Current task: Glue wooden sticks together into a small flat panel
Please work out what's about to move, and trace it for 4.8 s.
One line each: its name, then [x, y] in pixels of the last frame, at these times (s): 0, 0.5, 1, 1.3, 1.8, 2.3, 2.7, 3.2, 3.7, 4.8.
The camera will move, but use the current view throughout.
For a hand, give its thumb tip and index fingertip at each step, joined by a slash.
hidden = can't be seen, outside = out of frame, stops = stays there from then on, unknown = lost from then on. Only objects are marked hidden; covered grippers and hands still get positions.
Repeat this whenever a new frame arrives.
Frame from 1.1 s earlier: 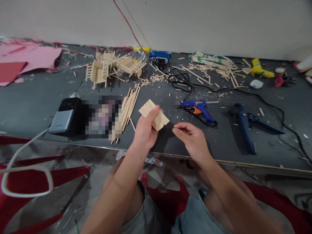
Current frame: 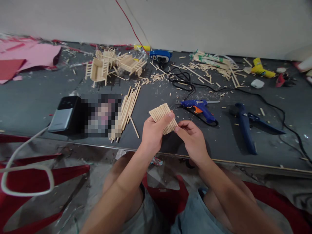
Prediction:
left hand: [174, 114]/[172, 112] [171, 110]/[169, 111] [172, 110]/[169, 111] [173, 111]/[171, 111] [172, 110]/[171, 110] [172, 110]/[170, 112] [170, 110]/[168, 112] [175, 119]/[172, 116] [171, 127]/[171, 118] [171, 120]/[170, 117]
right hand: [175, 127]/[177, 126] [172, 130]/[170, 130] [171, 129]/[170, 130] [171, 130]/[169, 130] [172, 129]/[169, 128] [173, 127]/[172, 128] [173, 128]/[172, 127] [179, 123]/[178, 118] [173, 123]/[172, 120] [202, 114]/[206, 107]

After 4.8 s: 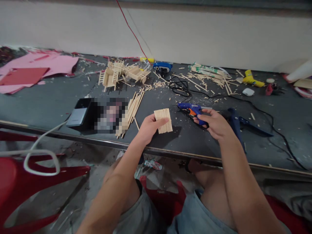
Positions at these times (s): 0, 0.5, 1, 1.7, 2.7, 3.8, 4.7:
flat panel of wooden sticks: [163, 121] [165, 120] [164, 120] [165, 121] [162, 118] [155, 112] [136, 104]
blue hot glue gun: [195, 111] [201, 112] [199, 119] [200, 120] [197, 121] [195, 124] [193, 114]
left hand: [169, 119]/[168, 117] [171, 117]/[170, 116] [171, 118]/[169, 116] [171, 120]/[171, 118] [168, 117]/[167, 115] [160, 110]/[159, 109] [137, 103]/[137, 100]
right hand: [197, 116]/[201, 111] [196, 121]/[196, 117] [191, 125]/[191, 124] [189, 127]/[194, 128] [186, 128]/[190, 129] [184, 130]/[189, 134] [194, 115]/[195, 115]

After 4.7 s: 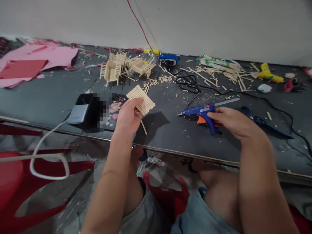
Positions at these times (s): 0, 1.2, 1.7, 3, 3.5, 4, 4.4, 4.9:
flat panel of wooden sticks: [141, 100] [145, 108] [161, 113] [170, 115] [168, 113] [166, 112] [164, 111] [163, 110]
blue hot glue gun: [203, 112] [205, 115] [222, 117] [209, 120] [207, 122] [206, 124] stops
left hand: [142, 99]/[142, 96] [150, 107]/[149, 103] [167, 110]/[166, 108] [176, 114]/[175, 110] [174, 112]/[173, 110] [171, 110]/[172, 108] [170, 109]/[169, 107] [169, 108]/[168, 106]
right hand: [206, 114]/[205, 113] [199, 122]/[201, 118] [213, 124]/[210, 123] [195, 127]/[200, 128] [194, 130]/[200, 133] [193, 132]/[200, 136] [194, 134]/[200, 137] [194, 135]/[200, 139]

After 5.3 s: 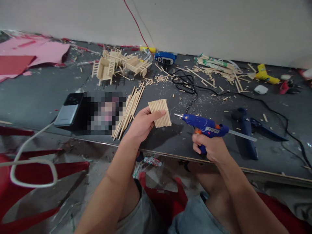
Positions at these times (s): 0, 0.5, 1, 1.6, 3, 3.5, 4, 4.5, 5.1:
flat panel of wooden sticks: [160, 113] [167, 118] [167, 119] [162, 115] [133, 111] [139, 112] [160, 117] [168, 122] [169, 123]
blue hot glue gun: [206, 127] [206, 125] [206, 125] [204, 124] [201, 118] stops
short wooden stick: [135, 122] [135, 122] [135, 122] hidden [137, 131] [158, 141] [185, 122] [181, 120] [180, 122]
left hand: [166, 112]/[165, 108] [174, 118]/[173, 114] [173, 118]/[173, 114] [167, 114]/[167, 110] [137, 109]/[137, 106] [143, 110]/[143, 105] [165, 116]/[165, 111] [174, 121]/[173, 116] [174, 121]/[174, 117]
right hand: [191, 134]/[197, 139] [192, 133]/[197, 135] [192, 134]/[197, 135] [191, 132]/[197, 136] [143, 135]/[141, 132] [168, 139]/[166, 141] [186, 129]/[182, 128] [182, 127]/[180, 122] [180, 128]/[178, 122]

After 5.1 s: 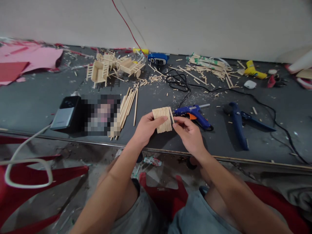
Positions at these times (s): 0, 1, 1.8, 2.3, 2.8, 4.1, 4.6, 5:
flat panel of wooden sticks: [162, 120] [168, 125] [169, 127] [165, 124] [161, 120] stops
short wooden stick: [173, 118] [177, 126] [177, 128] [174, 124] [170, 118] stops
left hand: [167, 118]/[167, 115] [174, 124]/[174, 119] [174, 125]/[175, 121] [171, 120]/[171, 118] [166, 117]/[166, 114] stops
right hand: [174, 124]/[172, 119] [179, 121]/[179, 120] [179, 123]/[178, 121] [175, 126]/[178, 123] [174, 130]/[176, 123] [172, 132]/[174, 124] stops

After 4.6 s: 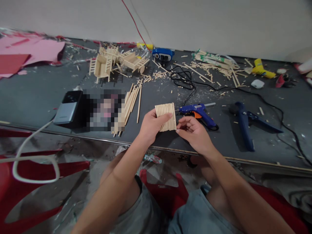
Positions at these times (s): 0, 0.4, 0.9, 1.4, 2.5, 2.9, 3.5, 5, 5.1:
flat panel of wooden sticks: [165, 117] [166, 117] [168, 120] [173, 124] [173, 123] [173, 124] [173, 124] [167, 113] [168, 114]
short wooden stick: [175, 116] [175, 116] [177, 119] [182, 124] [181, 124] [181, 124] [182, 125] [176, 111] [177, 111]
left hand: [173, 114]/[170, 112] [172, 114]/[170, 112] [176, 116]/[173, 114] [180, 122]/[179, 118] [181, 121]/[179, 118] [180, 121]/[179, 118] [181, 122]/[179, 118] [173, 112]/[171, 107] [173, 111]/[171, 107]
right hand: [177, 130]/[179, 122] [177, 130]/[179, 123] [181, 125]/[180, 121] [184, 122]/[184, 120] [181, 123]/[182, 119] stops

